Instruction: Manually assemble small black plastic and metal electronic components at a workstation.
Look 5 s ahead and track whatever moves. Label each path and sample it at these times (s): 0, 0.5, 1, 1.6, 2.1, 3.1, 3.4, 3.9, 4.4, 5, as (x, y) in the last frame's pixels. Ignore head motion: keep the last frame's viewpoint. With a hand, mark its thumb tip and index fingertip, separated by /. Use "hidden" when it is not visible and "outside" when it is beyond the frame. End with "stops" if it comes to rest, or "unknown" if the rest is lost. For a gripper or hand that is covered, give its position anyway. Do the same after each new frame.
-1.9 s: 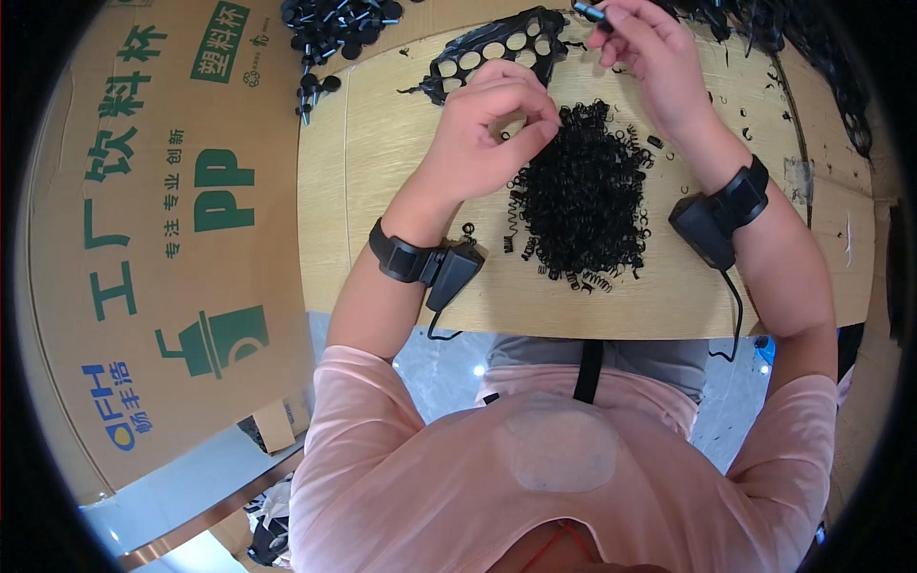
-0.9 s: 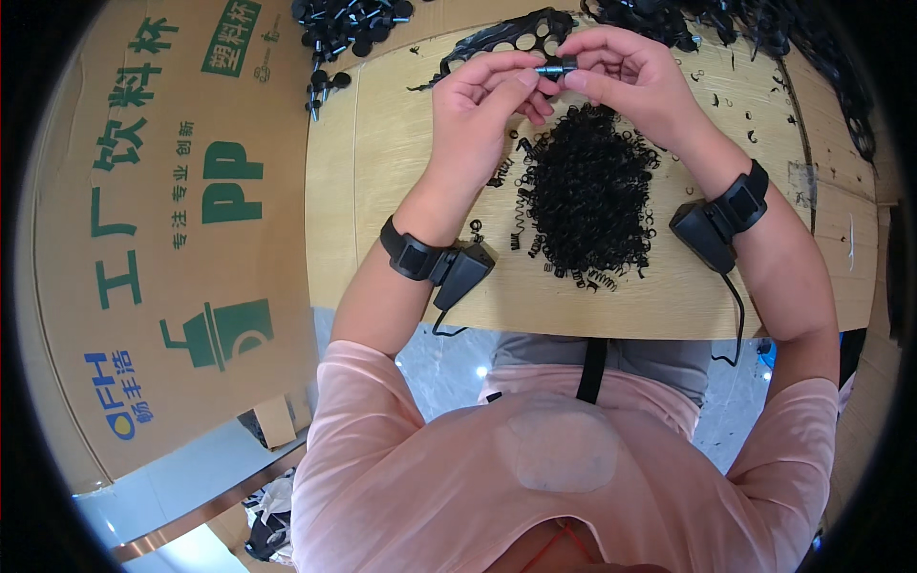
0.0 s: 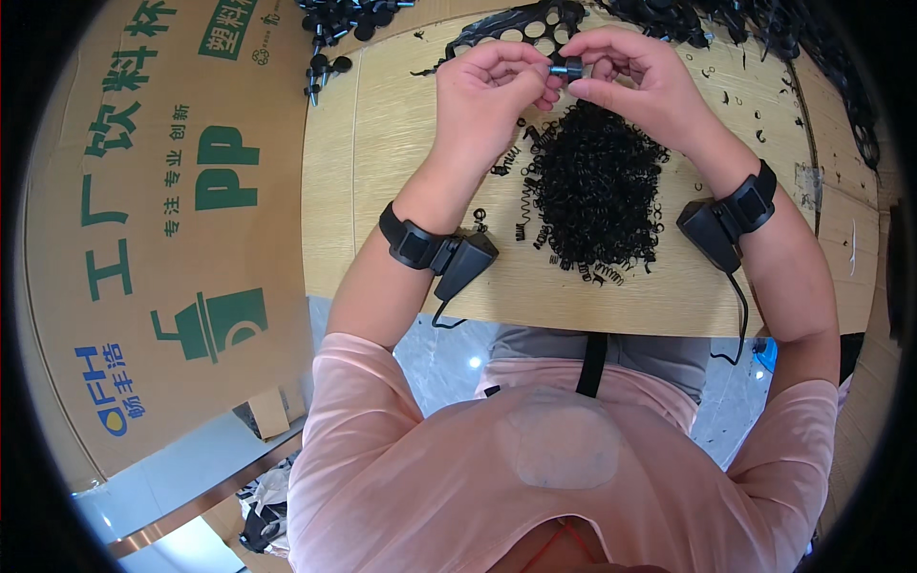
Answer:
black knob with metal stud: (569, 69) (571, 66) (579, 45) (570, 65) (568, 69) (597, 30) (573, 57) hidden hidden hidden
left hand: (541, 70)/(548, 58) (547, 69)/(546, 48) (548, 100)/(562, 101) (544, 64)/(550, 51) (546, 73)/(551, 56) (548, 75)/(550, 57) (559, 71)/(556, 56) (369, 27)/(366, 21) (451, 72)/(446, 60) (616, 197)/(599, 128)
right hand: (576, 86)/(565, 56) (584, 70)/(566, 49) (588, 61)/(574, 33) (580, 85)/(566, 47) (579, 89)/(562, 54) (606, 36)/(592, 14) (585, 65)/(572, 40) (620, 38)/(607, 26) (819, 91)/(802, 80) (761, 66)/(751, 62)

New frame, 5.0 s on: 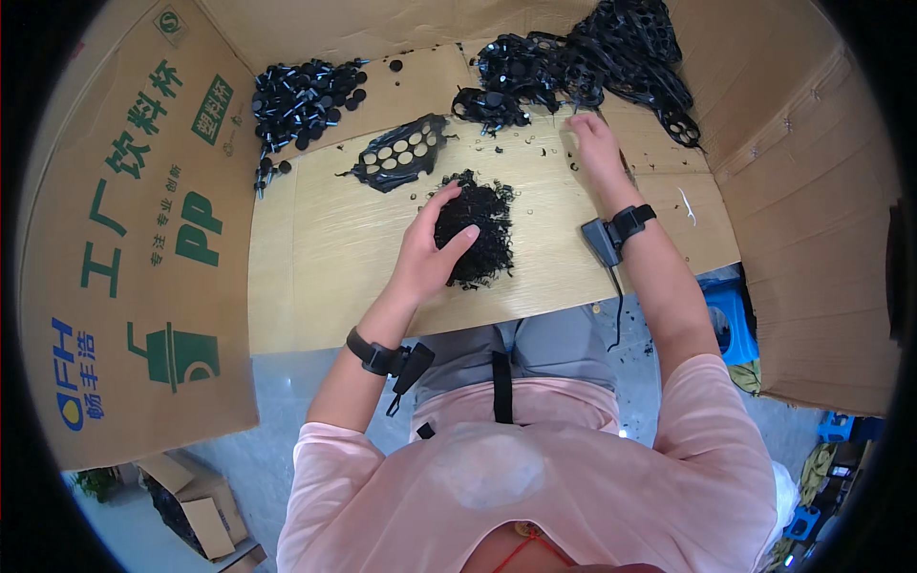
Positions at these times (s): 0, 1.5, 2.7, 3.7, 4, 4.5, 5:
black perforated rubber sheet: (400, 153) (416, 149) (396, 131) (520, 294) (660, 39) hidden hidden
black knob with metal stud: hidden hidden (477, 119) (512, 161) stops
left hand: (472, 230)/(456, 192) (436, 126)/(428, 124) (389, 114)/(388, 108) (372, 278)/(381, 267) (384, 264)/(388, 260) (420, 279)/(421, 279) (424, 291)/(421, 287)
right hand: (572, 121)/(567, 122) (471, 162)/(466, 165) (472, 117)/(470, 118) (558, 256)/(556, 258) (686, 102)/(676, 97) (582, 82)/(572, 57) (592, 59)/(579, 48)

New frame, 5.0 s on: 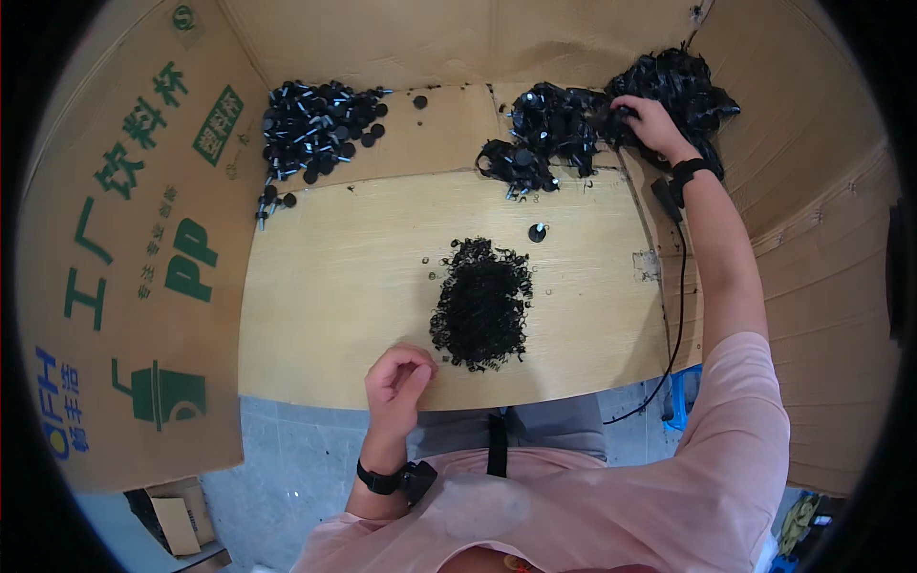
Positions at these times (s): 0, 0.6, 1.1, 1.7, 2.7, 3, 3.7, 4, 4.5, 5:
bunch of black rubber scrap sheets: (671, 106) (666, 100) (661, 111) stops
right hand: (627, 120)/(615, 107) (686, 65)/(681, 52) (693, 93)/(691, 76) (645, 111)/(648, 91) (665, 117)/(665, 106) (657, 124)/(661, 113) (684, 93)/(684, 86) (688, 99)/(678, 93) (681, 101)/(681, 94) (656, 130)/(667, 124)

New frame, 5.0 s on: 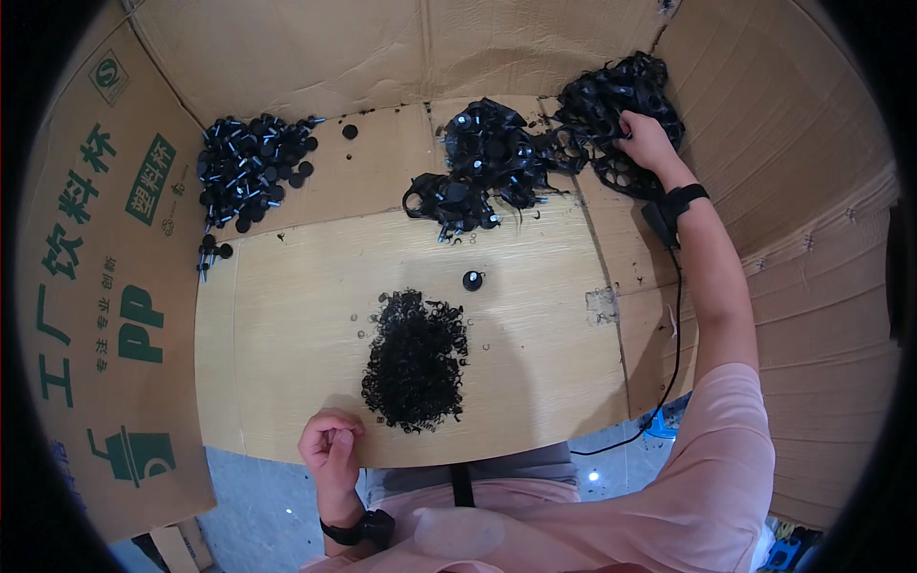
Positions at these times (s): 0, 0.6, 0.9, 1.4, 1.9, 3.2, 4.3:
bunch of black rubber scrap sheets: (619, 120) (621, 139) (621, 139) (623, 121) (629, 125) (631, 113) (628, 117)
right hand: (620, 139)/(633, 132) (554, 235)/(566, 221) (514, 320)/(526, 296) (599, 127)/(599, 106) (615, 110)/(609, 95) (648, 152)/(648, 148) (634, 167)/(623, 156)

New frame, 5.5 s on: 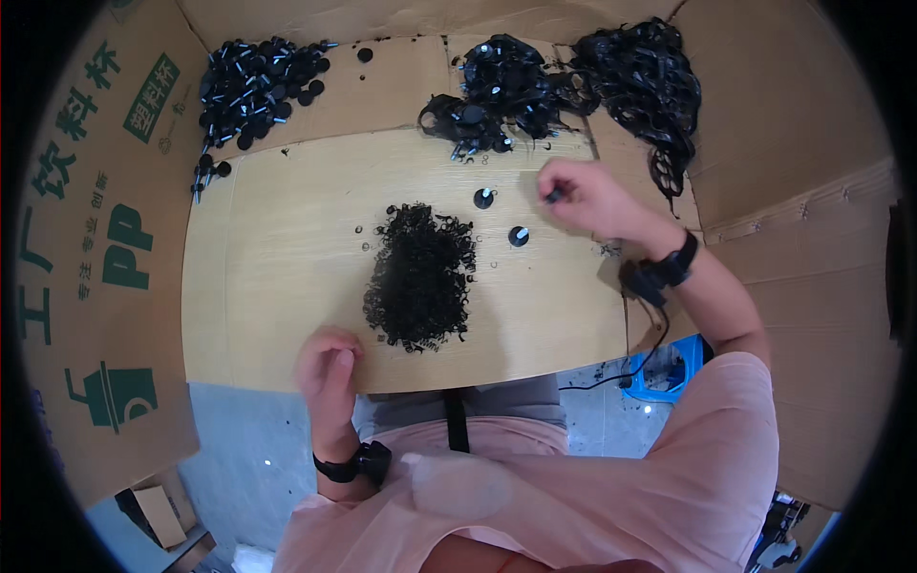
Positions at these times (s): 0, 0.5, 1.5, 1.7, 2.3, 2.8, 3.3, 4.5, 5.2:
black knob with metal stud: (555, 193) (532, 221) stops
bunch of black rubber scrap sheets: (643, 86) (643, 86) (635, 68) (636, 71) (632, 79) (636, 77) (645, 97) stops
left hand: (347, 352)/(347, 347) (341, 349)/(340, 347) (343, 348)/(343, 344) (347, 349)/(348, 344) (345, 351)/(342, 349) (355, 352)/(356, 348) (354, 340)/(356, 337) (359, 346)/(363, 342) (384, 347)/(389, 337)
right hand: (562, 202)/(559, 190) (570, 222)/(557, 217) (647, 96)/(647, 85) (646, 101)/(644, 82) (606, 74)/(615, 53) (615, 68)/(612, 50) (596, 103)/(580, 81) (578, 117)/(584, 106) (552, 226)/(535, 205)

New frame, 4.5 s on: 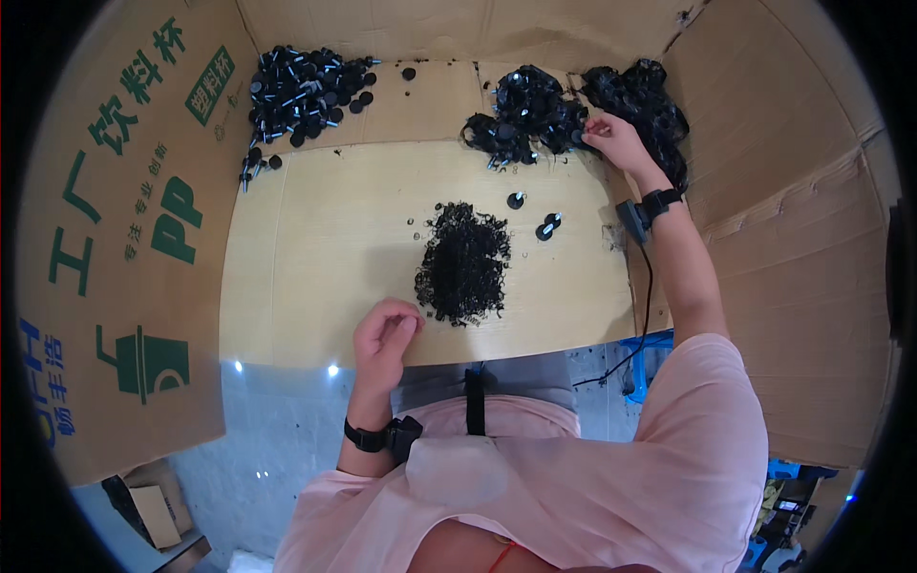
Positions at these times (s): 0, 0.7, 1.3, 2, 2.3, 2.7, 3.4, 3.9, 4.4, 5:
black knob with metal stud: (553, 221) (556, 217) (507, 225) (482, 205) (477, 194) (487, 201) stops
left hand: (412, 319)/(416, 315) (451, 304)/(456, 295) (499, 238)/(508, 209) (484, 217)/(478, 187) (471, 208)/(469, 177) (474, 214)/(473, 183) (466, 206)/(469, 187) (458, 204)/(467, 195) (464, 210)/(469, 196) (459, 204)/(469, 197)
right hand: (588, 138)/(593, 129) (569, 227)/(556, 210) (515, 221)/(510, 212) (503, 208)/(500, 210) (485, 213)/(488, 188) (489, 216)/(490, 189) (494, 212)/(491, 192) (495, 213)/(488, 199) stops

